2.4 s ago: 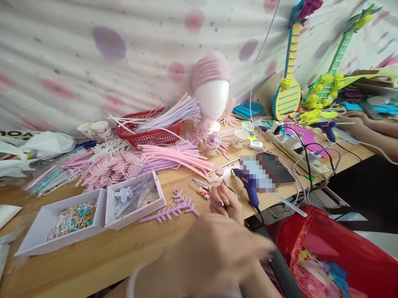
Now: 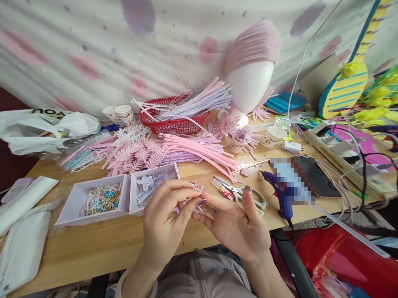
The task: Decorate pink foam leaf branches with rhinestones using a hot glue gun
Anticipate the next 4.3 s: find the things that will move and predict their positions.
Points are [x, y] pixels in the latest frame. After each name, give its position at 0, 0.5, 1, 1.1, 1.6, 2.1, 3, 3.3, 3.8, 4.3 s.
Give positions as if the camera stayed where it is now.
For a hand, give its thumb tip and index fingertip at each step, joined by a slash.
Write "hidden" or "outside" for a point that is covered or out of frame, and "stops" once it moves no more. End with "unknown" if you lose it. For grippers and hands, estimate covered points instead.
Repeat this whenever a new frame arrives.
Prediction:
purple leaf branch with rhinestone: [185, 207] [185, 207] [185, 207] [185, 207] [185, 207] [195, 203] [158, 199] [153, 192] [168, 190] [206, 173]
purple leaf branch with rhinestone: [206, 200] [206, 200] [206, 200] [206, 200] [206, 200] [207, 198] [202, 197] [205, 180] [208, 173] [216, 171]
left hand: [193, 195]/[200, 198] [185, 198]/[191, 206] [150, 216]/[155, 208] [153, 218]/[158, 210] [169, 229]/[177, 228] [183, 217]/[192, 205] [157, 214]/[159, 207] [152, 209]/[153, 201] [168, 203]/[168, 203] [215, 183]/[211, 182]
right hand: [245, 185]/[204, 196] [241, 188]/[200, 191] [273, 198]/[261, 208] [270, 196]/[256, 209] [269, 186]/[261, 224] [219, 218]/[220, 214] [215, 209]/[217, 216] [214, 200]/[215, 203] [213, 192]/[215, 194] [221, 189]/[219, 191]

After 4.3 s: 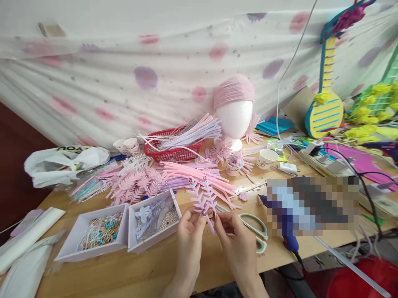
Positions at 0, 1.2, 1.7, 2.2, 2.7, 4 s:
purple leaf branch with rhinestone: [199, 200] [17, 204] [120, 179] [215, 167] [219, 163] [255, 174]
purple leaf branch with rhinestone: [210, 197] [35, 196] [127, 176] [225, 164] [228, 161] [261, 173]
left hand: [207, 211]/[204, 210] [35, 212]/[12, 223] [116, 190]/[107, 189] [208, 179]/[210, 172] [212, 173]/[214, 165] [253, 166]/[251, 168]
right hand: [214, 217]/[214, 219] [123, 251]/[129, 254] [138, 243]/[145, 260] [195, 235]/[199, 250] [217, 220]/[212, 214] [202, 228]/[201, 232]

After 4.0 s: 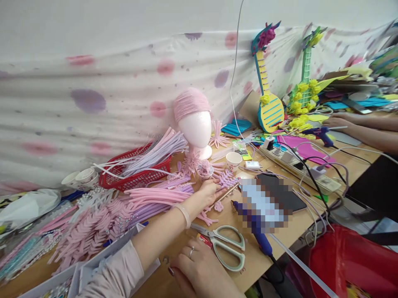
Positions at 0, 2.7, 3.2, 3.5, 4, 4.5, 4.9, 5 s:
purple leaf branch with rhinestone: [225, 180] [220, 187] stops
purple leaf branch with rhinestone: [229, 178] [221, 183] stops
bunch of pink leaf branches: [86, 236] [86, 236] [89, 220] [93, 221] [102, 221] [75, 214] [115, 260] [117, 261]
white box of pearls and wire stems: [115, 257] hidden hidden hidden [131, 249] [155, 233] [169, 231] [170, 229]
left hand: [221, 173]/[221, 174] [53, 232]/[63, 227] [81, 230]/[81, 218] unknown

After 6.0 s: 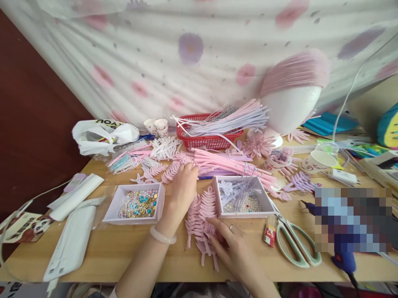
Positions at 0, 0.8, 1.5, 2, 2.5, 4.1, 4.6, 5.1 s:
bunch of pink leaf branches: [203, 218] [199, 219] [192, 225] [194, 225] [196, 225] [196, 223] [196, 219] [193, 210]
left hand: [189, 173]/[198, 171] [184, 221]/[179, 203] [185, 231]/[178, 207] [196, 223]/[193, 231] [202, 228]/[201, 232] [181, 209]/[180, 215] [194, 216]/[173, 192] [191, 222]/[189, 199]
right hand: [211, 232]/[206, 222] [216, 236]/[211, 229] [192, 202]/[193, 207] [197, 206]/[203, 220] [195, 213]/[211, 228] unknown

